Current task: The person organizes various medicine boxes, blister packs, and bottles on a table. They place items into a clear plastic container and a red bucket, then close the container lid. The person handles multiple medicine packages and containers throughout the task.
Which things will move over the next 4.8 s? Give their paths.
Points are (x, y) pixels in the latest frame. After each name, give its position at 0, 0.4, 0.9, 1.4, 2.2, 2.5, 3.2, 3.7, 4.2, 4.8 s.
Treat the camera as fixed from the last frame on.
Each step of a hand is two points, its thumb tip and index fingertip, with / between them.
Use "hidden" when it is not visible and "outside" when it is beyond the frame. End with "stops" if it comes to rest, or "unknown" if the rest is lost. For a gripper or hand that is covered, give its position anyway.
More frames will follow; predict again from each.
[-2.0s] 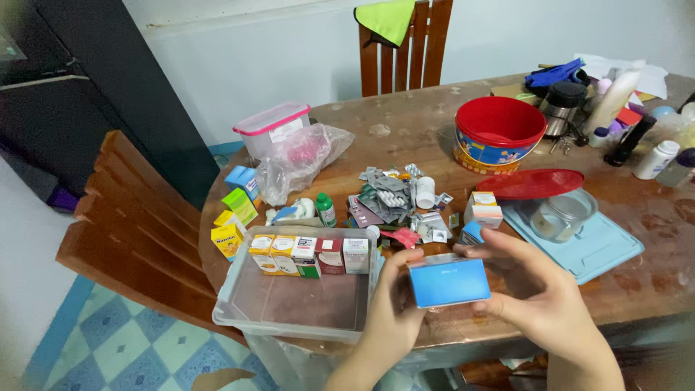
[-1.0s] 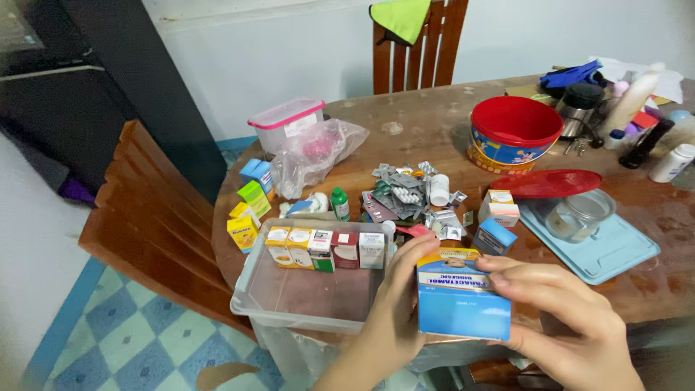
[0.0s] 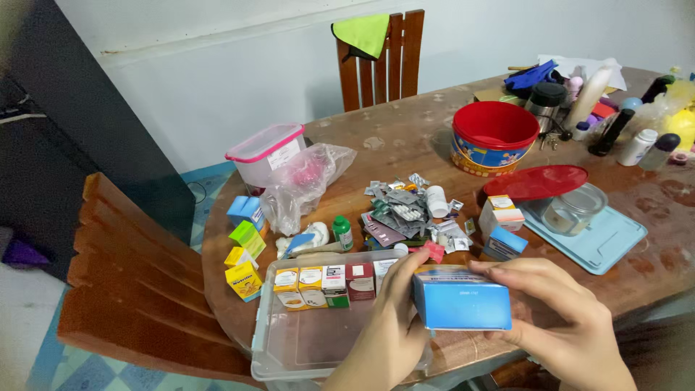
blue paracetamol box: (463, 300) (433, 276) (420, 277) (450, 321) (453, 342) (430, 313) (241, 217) (242, 216) (225, 203) (244, 259)
blue paracetamol box: (504, 244) (502, 244) (501, 243) (467, 240) (464, 275) (447, 272) (225, 188) (245, 197) (232, 182) (246, 241)
yellow medicine box: (244, 281) (244, 281) (244, 281) (244, 281) (244, 281) (244, 281) (244, 281) (244, 256) (211, 251) (231, 236)
left hand: (427, 315)/(424, 252) (424, 305)/(386, 238) (412, 300)/(393, 257) (433, 342)/(427, 292) (426, 347)/(417, 301) (411, 323)/(390, 275) (254, 238)/(223, 211) (253, 269)/(237, 245) (213, 258)/(191, 247) (237, 236)/(226, 236)
right hand: (495, 329)/(494, 270) (460, 300)/(459, 249) (499, 238)/(530, 213) (476, 261)/(494, 225) (483, 312)/(502, 256) (459, 305)/(474, 248) (263, 241)/(232, 161) (253, 228)/(255, 188) (238, 215)/(243, 174) (255, 275)/(257, 234)

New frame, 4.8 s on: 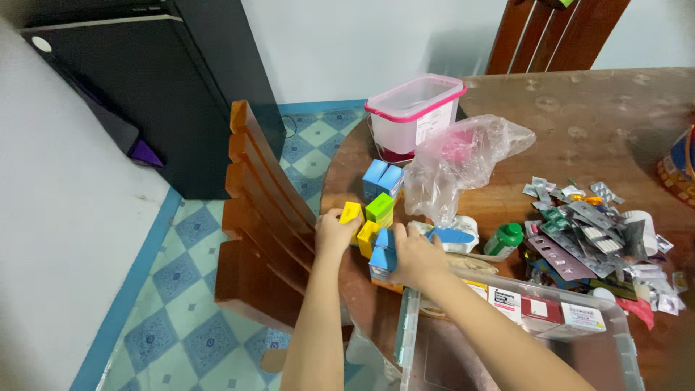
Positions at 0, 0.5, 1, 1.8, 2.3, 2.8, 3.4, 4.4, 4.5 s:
blue paracetamol box: (383, 264) (389, 259) (422, 307) stops
blue paracetamol box: (387, 240) (396, 242) (432, 284) stops
yellow medicine box: (351, 215) (367, 219) (389, 254) stops
left hand: (360, 219)/(344, 212) (363, 215)/(337, 200) (597, 293)/(651, 288) outside outside outside outside outside outside
right hand: (389, 286)/(399, 233) (382, 276)/(405, 217) outside outside outside outside outside unknown

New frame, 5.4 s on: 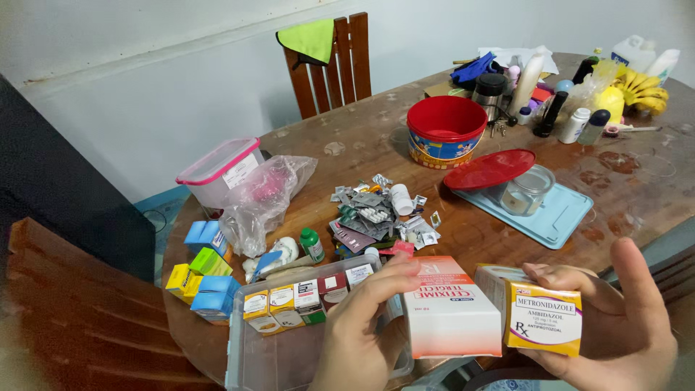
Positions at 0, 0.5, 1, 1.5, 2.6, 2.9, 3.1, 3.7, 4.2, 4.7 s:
white and orange cefixime box: (450, 308) (450, 312) (445, 310) (442, 310) (150, 327) (204, 315) (216, 312) (201, 324) stops
yellow and white metronidazole box: (530, 311) (528, 316) (527, 316) (525, 317) (358, 285) (335, 276) (339, 269) (373, 317) (396, 291) (402, 294)
left hand: (419, 317)/(412, 279) (412, 321)/(411, 284) (410, 322)/(406, 282) (410, 324)/(401, 281) (165, 336)/(135, 338) (219, 309)/(195, 329) (238, 317)/(203, 326) (336, 355)/(313, 268) (391, 328)/(342, 271) (426, 300)/(364, 271)
right hand: (538, 345)/(622, 239) (535, 350)/(614, 244) (533, 353)/(609, 243) (530, 354)/(604, 244) (361, 303)/(376, 211) (336, 291)/(349, 205) (341, 293)/(359, 201) (399, 369)/(417, 269) (457, 347)/(454, 255) (429, 285)/(408, 250)

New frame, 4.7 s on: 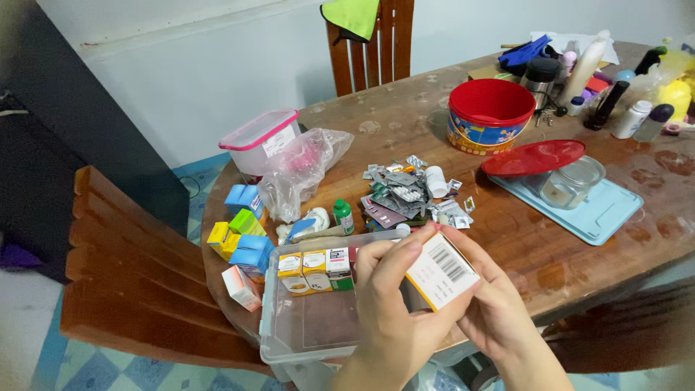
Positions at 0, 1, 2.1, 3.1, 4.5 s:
yellow and white metronidazole box: (440, 274) (461, 297) (334, 264) (226, 265) (235, 292)
clear plastic storage container: (342, 301) (342, 301) (342, 301) (333, 285) (354, 279)
left hand: (472, 277)/(417, 238) (451, 316)/(465, 263) (361, 269)/(331, 237) (256, 297)/(234, 286) (278, 299)/(268, 288)
right hand: (468, 267)/(445, 232) (457, 269)/(472, 237) (414, 235)/(403, 203) (312, 234)/(309, 207) (304, 281)/(293, 261)

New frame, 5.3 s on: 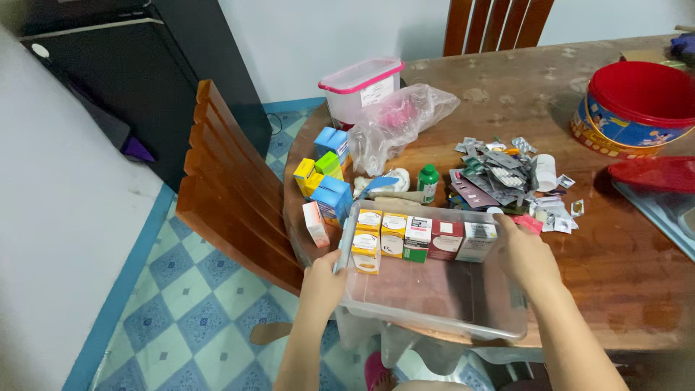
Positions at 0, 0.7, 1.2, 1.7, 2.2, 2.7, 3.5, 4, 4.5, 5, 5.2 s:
yellow and white metronidazole box: (366, 252) (366, 252) (366, 252) (366, 252) (437, 275) (433, 284) (430, 285) stops
clear plastic storage container: (434, 269) (493, 301) (511, 298) (515, 295) (524, 298) (518, 303) (518, 304) (516, 301) (509, 302) stops
left hand: (344, 268)/(339, 249) (396, 302)/(381, 278) (417, 304)/(402, 278) (426, 305)/(409, 280) (432, 322)/(414, 286) (420, 313)/(409, 293) (415, 304)/(406, 293) (416, 305)/(407, 290) (418, 307)/(408, 286) (415, 322)/(403, 294) (413, 308)/(405, 293)
right hand: (509, 250)/(499, 215) (569, 276)/(565, 234) (593, 275)/(590, 236) (537, 262)/(542, 235) (441, 289)/(447, 260) (448, 318)/(454, 302) (448, 322)/(449, 310) (444, 325)/(450, 317) (507, 245)/(500, 235) (458, 193)/(453, 178) (453, 203)/(456, 195)

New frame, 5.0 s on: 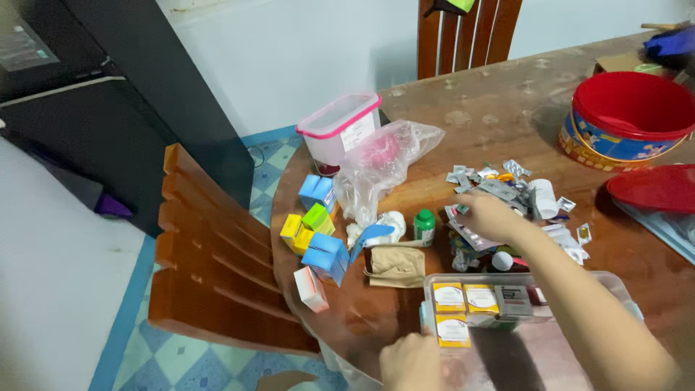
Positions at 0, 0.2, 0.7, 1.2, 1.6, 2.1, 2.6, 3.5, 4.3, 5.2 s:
brown syrup bottle with green label: (500, 263) (500, 263) (475, 243) (448, 214) (436, 190) (595, 240) outside outside outside outside
left hand: (441, 371)/(423, 338) (435, 351)/(423, 333) (433, 353)/(424, 345) (439, 351)/(425, 341) (455, 256)/(445, 213) (498, 254)/(570, 273) (628, 284)/outside outside outside (672, 320)/outside
right hand: (462, 217)/(453, 201) (457, 225)/(458, 216) (495, 251)/(494, 241) (476, 222)/(483, 212) (480, 200)/(486, 191) (592, 211)/(557, 204) outside outside outside outside

